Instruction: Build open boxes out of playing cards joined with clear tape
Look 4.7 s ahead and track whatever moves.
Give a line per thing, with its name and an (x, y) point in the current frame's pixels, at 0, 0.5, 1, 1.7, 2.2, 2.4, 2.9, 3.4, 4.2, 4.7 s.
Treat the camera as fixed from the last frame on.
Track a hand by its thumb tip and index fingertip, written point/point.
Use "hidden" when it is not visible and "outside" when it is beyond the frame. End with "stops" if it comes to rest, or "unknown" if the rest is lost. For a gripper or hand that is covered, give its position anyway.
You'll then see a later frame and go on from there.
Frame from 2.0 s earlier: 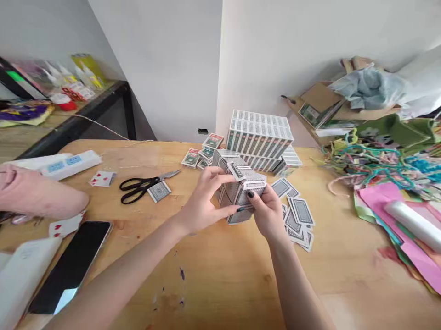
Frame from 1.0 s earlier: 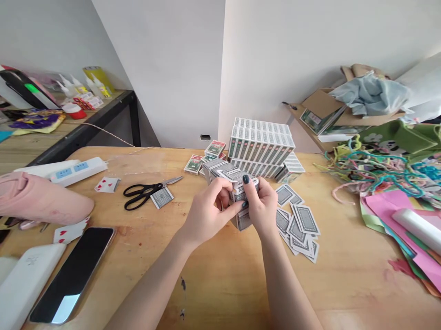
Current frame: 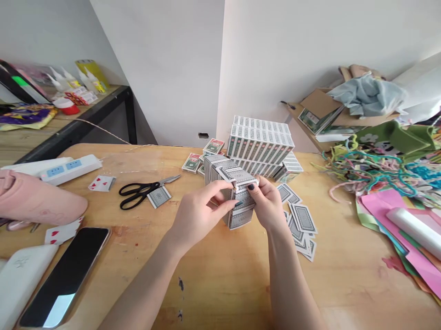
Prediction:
open box made of playing cards: (231, 187) (234, 186) (228, 189) (227, 189) (226, 191) (225, 192) (224, 192) (223, 193) (219, 186) (213, 187)
left hand: (235, 203)/(234, 191) (236, 205)/(235, 187) (244, 211)/(242, 201) (247, 210)/(243, 213) (249, 214)/(244, 219) (249, 214)/(243, 222) (249, 221)/(250, 218) (252, 221)/(251, 224) (242, 212)/(238, 225) (236, 218)/(233, 225)
right hand: (249, 183)/(253, 194) (254, 183)/(257, 192) (254, 183)/(253, 191) (253, 179)/(258, 197) (257, 184)/(261, 198) (257, 185)/(261, 198) (256, 182)/(260, 196) (256, 184)/(260, 196) (250, 182)/(255, 195) (235, 194)/(231, 187)

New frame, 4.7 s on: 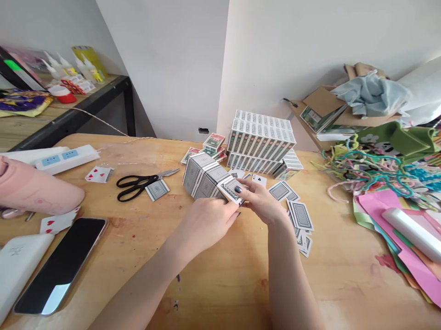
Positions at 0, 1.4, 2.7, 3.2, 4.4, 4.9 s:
open box made of playing cards: (212, 182) (212, 183) (212, 188) stops
left hand: (234, 212)/(231, 219) (230, 190)/(223, 193) (228, 191)/(218, 195) (228, 188)/(220, 197) (222, 195)/(209, 202) (220, 187)/(214, 186)
right hand: (234, 189)/(230, 182) (233, 190)/(227, 177) (228, 201)/(226, 178) (226, 197)/(225, 179) (224, 200)/(225, 178) (223, 204)/(224, 178)

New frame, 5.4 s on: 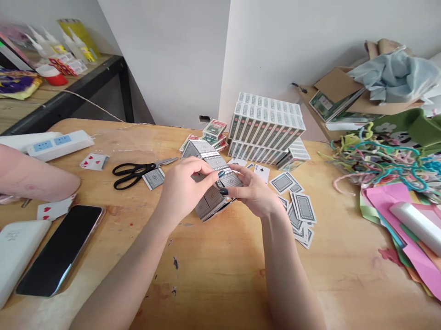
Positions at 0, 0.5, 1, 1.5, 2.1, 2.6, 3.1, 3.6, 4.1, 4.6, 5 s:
left hand: (215, 173)/(212, 179) (214, 179)/(211, 183) (217, 177)/(216, 178) (214, 175)/(217, 178) (213, 182)/(210, 185) (214, 180)/(211, 183) (217, 183)/(209, 184) (215, 184)/(207, 185) (213, 186)/(206, 185) (212, 191)/(206, 190) (214, 190)/(207, 198)
right hand: (224, 192)/(226, 168) (223, 194)/(223, 171) (223, 187)/(223, 170) (224, 188)/(223, 171) (221, 192)/(225, 170) (220, 190)/(223, 171) (219, 193)/(224, 170) (222, 197)/(223, 171) (218, 201)/(223, 171) (213, 207)/(214, 179) (213, 207)/(212, 182)

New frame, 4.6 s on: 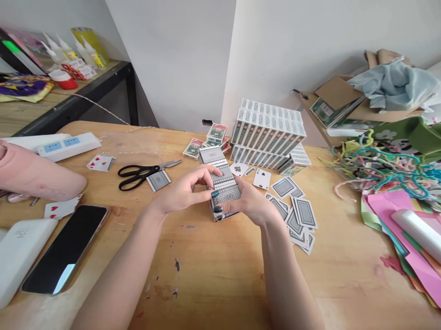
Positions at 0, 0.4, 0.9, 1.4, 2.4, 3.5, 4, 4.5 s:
left hand: (215, 194)/(209, 193) (217, 194)/(210, 200) (221, 193)/(220, 204) (222, 192)/(220, 206) (223, 198)/(220, 208) (211, 195)/(216, 200) (216, 198)/(210, 205) (215, 199)/(209, 205)
right hand: (216, 210)/(217, 182) (217, 210)/(215, 185) (220, 210)/(219, 186) (222, 209)/(221, 186) (224, 199)/(221, 187) (205, 202)/(203, 204) (211, 195)/(205, 190) (207, 206)/(203, 201)

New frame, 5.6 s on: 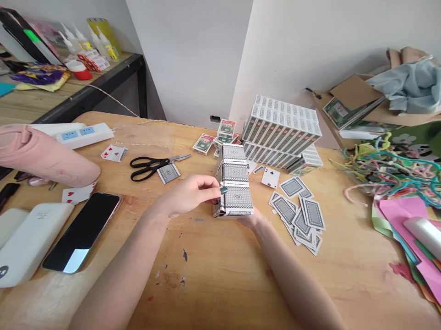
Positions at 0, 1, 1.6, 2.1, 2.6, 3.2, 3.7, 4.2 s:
open box made of playing cards: (234, 180) (235, 180) (239, 182) (239, 182) (238, 184) (241, 196) (240, 195) (229, 183)
left hand: (225, 193)/(220, 200) (229, 195)/(219, 187) (234, 199)/(224, 190) (235, 198)/(227, 189) (238, 194)/(230, 194) (243, 191)/(243, 181) (230, 183)/(232, 179) (217, 189)/(225, 180)

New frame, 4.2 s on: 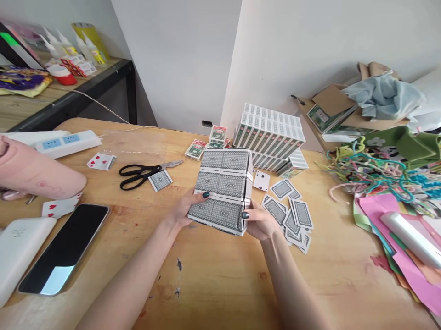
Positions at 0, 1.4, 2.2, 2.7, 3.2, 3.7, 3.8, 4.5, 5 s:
left hand: (210, 196)/(218, 186) (205, 195)/(212, 184) (205, 197)/(214, 187) (206, 197)/(216, 186) (206, 197)/(216, 185) (206, 194)/(214, 187) (206, 194)/(214, 187) (204, 189)/(212, 183) (205, 189)/(211, 184)
right hand: (240, 216)/(227, 197) (236, 220)/(225, 195) (235, 222)/(222, 196) (235, 223)/(220, 196) (235, 221)/(220, 197) (232, 214)/(224, 191) (232, 213)/(225, 190) (231, 216)/(229, 187) (232, 215)/(229, 186)

